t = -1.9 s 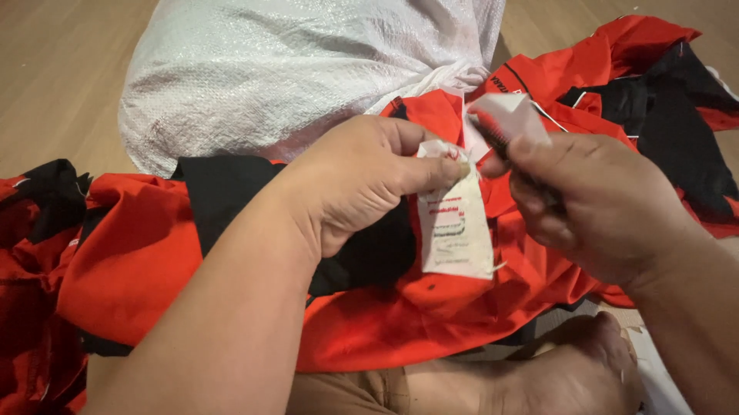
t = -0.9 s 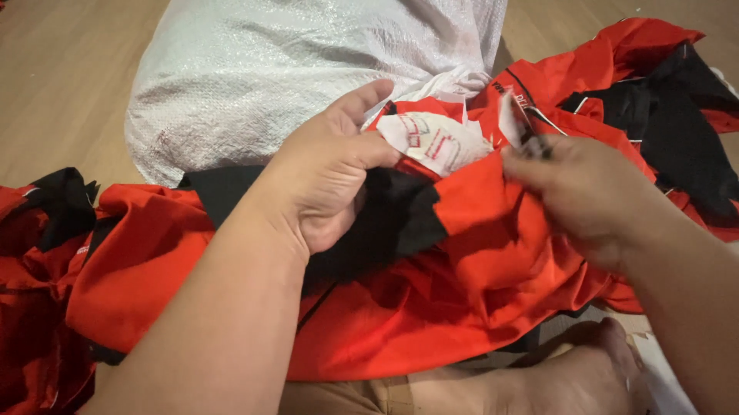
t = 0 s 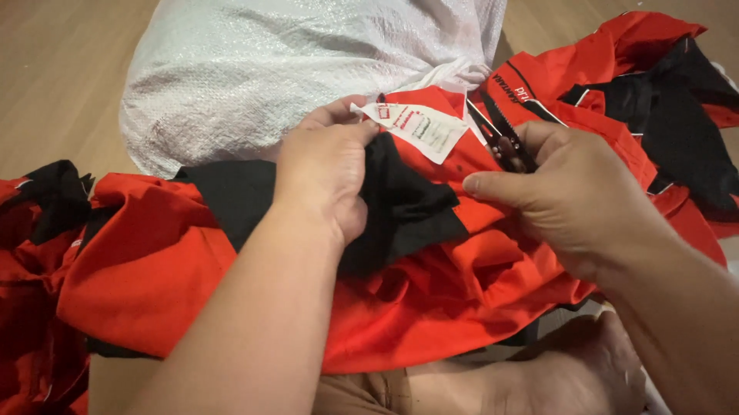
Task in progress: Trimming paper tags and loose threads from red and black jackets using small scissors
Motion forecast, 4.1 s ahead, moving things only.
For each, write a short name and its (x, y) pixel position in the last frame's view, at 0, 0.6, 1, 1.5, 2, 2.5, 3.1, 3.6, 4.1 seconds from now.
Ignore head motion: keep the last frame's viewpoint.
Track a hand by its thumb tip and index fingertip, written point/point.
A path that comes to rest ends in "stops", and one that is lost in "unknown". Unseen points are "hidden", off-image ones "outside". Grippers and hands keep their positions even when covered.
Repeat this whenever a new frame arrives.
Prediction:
red and black jacket: (360, 259) (362, 265) (363, 265) (369, 268) (364, 269) (365, 272) stops
small black scissors: (505, 146) (510, 126) (505, 132) (479, 109) (489, 120) (480, 151) (475, 153) (475, 155) (474, 159)
left hand: (376, 127)/(366, 99) (451, 136)/(423, 96) (435, 159)/(421, 112) (481, 184)/(479, 160) (447, 140)/(439, 137) (425, 143)/(412, 146) (440, 137)/(421, 128) (444, 148)/(429, 139) (451, 155)/(430, 145)
right hand: (462, 180)/(470, 158) (473, 149)/(483, 165) (475, 158)/(474, 167) (442, 122)/(423, 127) (451, 162)/(457, 142) (483, 148)/(474, 183) (479, 148)/(475, 187) (481, 148)/(489, 191) (477, 154)/(479, 188)

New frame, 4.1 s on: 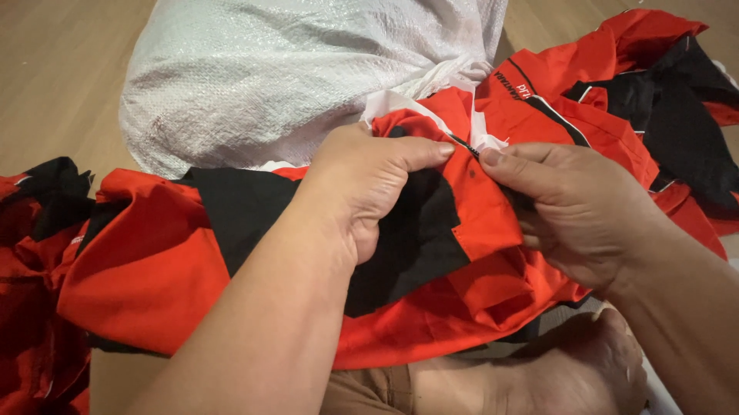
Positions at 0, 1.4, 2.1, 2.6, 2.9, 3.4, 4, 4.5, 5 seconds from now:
small black scissors: (477, 156) (472, 151) (468, 158) (466, 158) (466, 160) (469, 161) (472, 152) (475, 149) (476, 137)
left hand: (454, 151)/(432, 142) (430, 134)/(414, 121) (443, 150)/(382, 107) (418, 153)/(367, 105) (424, 153)/(369, 92) (434, 157)/(378, 82) (406, 124)/(378, 51) (409, 119)/(374, 38) (424, 122)/(388, 35)
right hand: (479, 151)/(481, 185) (478, 152)/(490, 188) (474, 155)/(475, 193) (473, 160)/(461, 187) (472, 158)/(469, 189) (477, 157)/(473, 192) (479, 148)/(510, 197) (482, 141)/(506, 195) (485, 138)/(505, 186)

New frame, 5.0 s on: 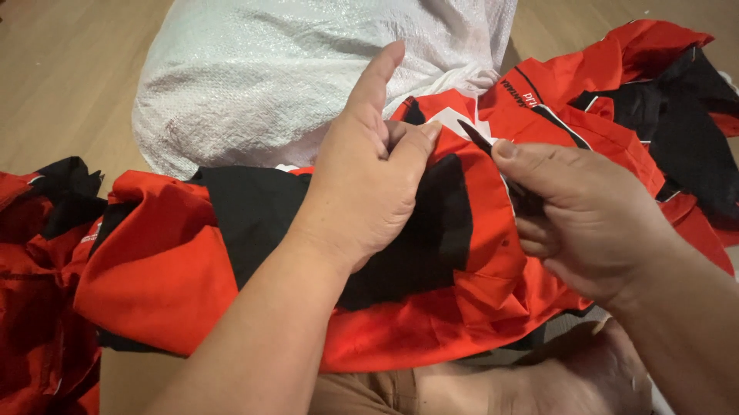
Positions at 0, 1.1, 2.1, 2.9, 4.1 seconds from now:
red and black jacket: (374, 274) (374, 284) (336, 260) stops
small black scissors: (486, 146) (515, 130) (512, 105) (533, 96) (496, 127)
left hand: (436, 131)/(401, 46) (464, 165)/(406, 77) (470, 154)/(441, 188) (483, 150)/(449, 186) (429, 138)/(399, 107)
right hand: (495, 147)/(515, 194) (476, 139)/(522, 177) (467, 129)/(497, 151) (471, 90)/(513, 136) (523, 174)/(471, 159)

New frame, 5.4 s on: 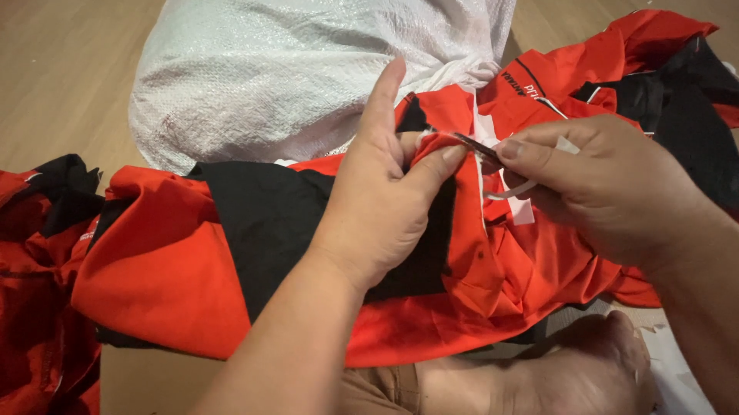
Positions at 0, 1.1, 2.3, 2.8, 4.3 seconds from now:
red and black jacket: (375, 288) (372, 280) (383, 283) (389, 278) (392, 277)
small black scissors: (490, 153) (490, 168) (518, 128) (497, 121) (470, 145)
left hand: (458, 148)/(400, 63) (491, 183)/(434, 74) (431, 166)/(448, 134) (435, 129)/(439, 134) (425, 132)/(432, 140)
right hand: (500, 142)/(510, 189) (500, 166)/(492, 192) (486, 148)/(486, 159) (446, 152)/(451, 144) (473, 156)/(453, 169)

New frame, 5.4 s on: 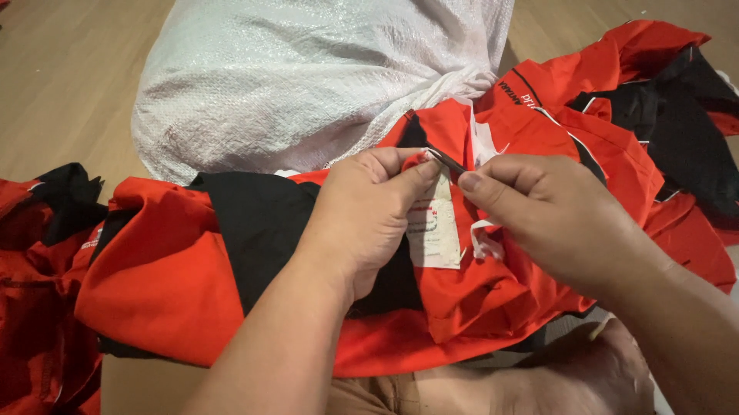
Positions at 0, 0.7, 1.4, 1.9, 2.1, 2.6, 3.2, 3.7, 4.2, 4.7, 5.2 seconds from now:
red and black jacket: (383, 288) (368, 286) (361, 287) (366, 282) (368, 278) (386, 278) (412, 272) (374, 270) (372, 275) (387, 271) (412, 278)
small black scissors: (457, 169) (472, 174) (475, 177) (503, 136) (490, 150) (508, 121) (491, 153) (545, 101) (567, 135) (606, 126) (584, 159)
left hand: (441, 161)/(447, 164) (456, 181)/(455, 186) (457, 192)/(456, 200) (433, 148)/(434, 149) (390, 114)/(392, 116) (391, 95)/(401, 101) (364, 115)/(364, 115) (484, 154)/(472, 155) (473, 144)/(475, 150) (506, 154)/(503, 152) (546, 195)/(531, 182)
right hand: (462, 177)/(487, 230) (479, 180)/(489, 225) (486, 186)/(479, 209) (523, 174)/(504, 194) (450, 164)/(448, 175) (461, 131)/(517, 182) (445, 180)/(458, 172) (500, 124)/(507, 108) (526, 154)/(527, 146) (566, 135)/(578, 180) (544, 177)/(537, 170)

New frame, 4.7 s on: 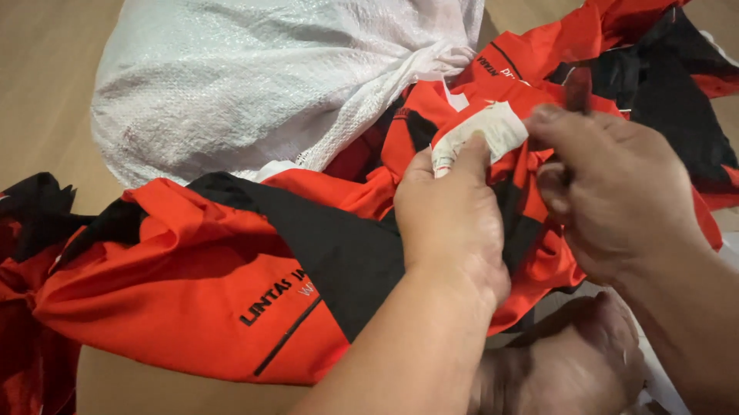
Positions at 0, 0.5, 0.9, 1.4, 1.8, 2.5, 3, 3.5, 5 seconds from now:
red and black jacket: (364, 265) (392, 270) (406, 283) (341, 255) (345, 258) (410, 290) (367, 259) (358, 259) (346, 259)
small black scissors: (578, 98) (560, 134) (560, 120) (568, 117) (528, 147) (540, 158) (519, 185) (535, 161) (527, 184)
left hand: (477, 135)/(475, 133) (522, 175)/(508, 162) (495, 150)/(480, 152) (504, 154)/(489, 168) (503, 182)/(514, 169) (499, 169)/(493, 158) (495, 205)/(489, 204) (501, 188)/(509, 189) (491, 175)/(495, 167)
right hand: (538, 111)/(553, 157) (520, 156)/(513, 149) (519, 140)/(528, 159) (522, 133)/(522, 138) (506, 166)/(517, 170) (505, 185)/(524, 189) (498, 203)/(500, 211) (505, 178)/(518, 201) (540, 195)/(535, 184)

